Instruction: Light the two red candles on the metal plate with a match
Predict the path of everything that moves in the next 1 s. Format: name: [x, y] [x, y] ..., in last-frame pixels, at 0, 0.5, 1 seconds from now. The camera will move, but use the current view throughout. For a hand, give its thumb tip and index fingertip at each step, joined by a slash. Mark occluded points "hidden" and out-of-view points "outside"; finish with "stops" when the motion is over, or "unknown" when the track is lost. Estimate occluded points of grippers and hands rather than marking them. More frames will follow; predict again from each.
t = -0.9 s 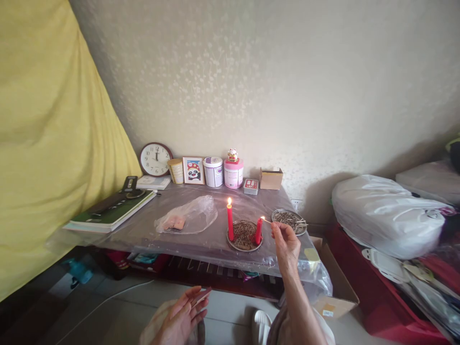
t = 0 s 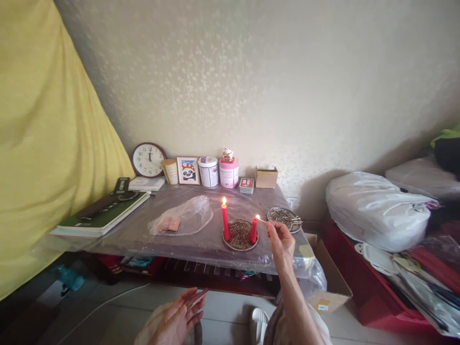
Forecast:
wooden match: [263, 221] [285, 219] [299, 228]
right hand: [269, 222]/[268, 226] [291, 220]/[289, 224] [304, 228]/[302, 231]

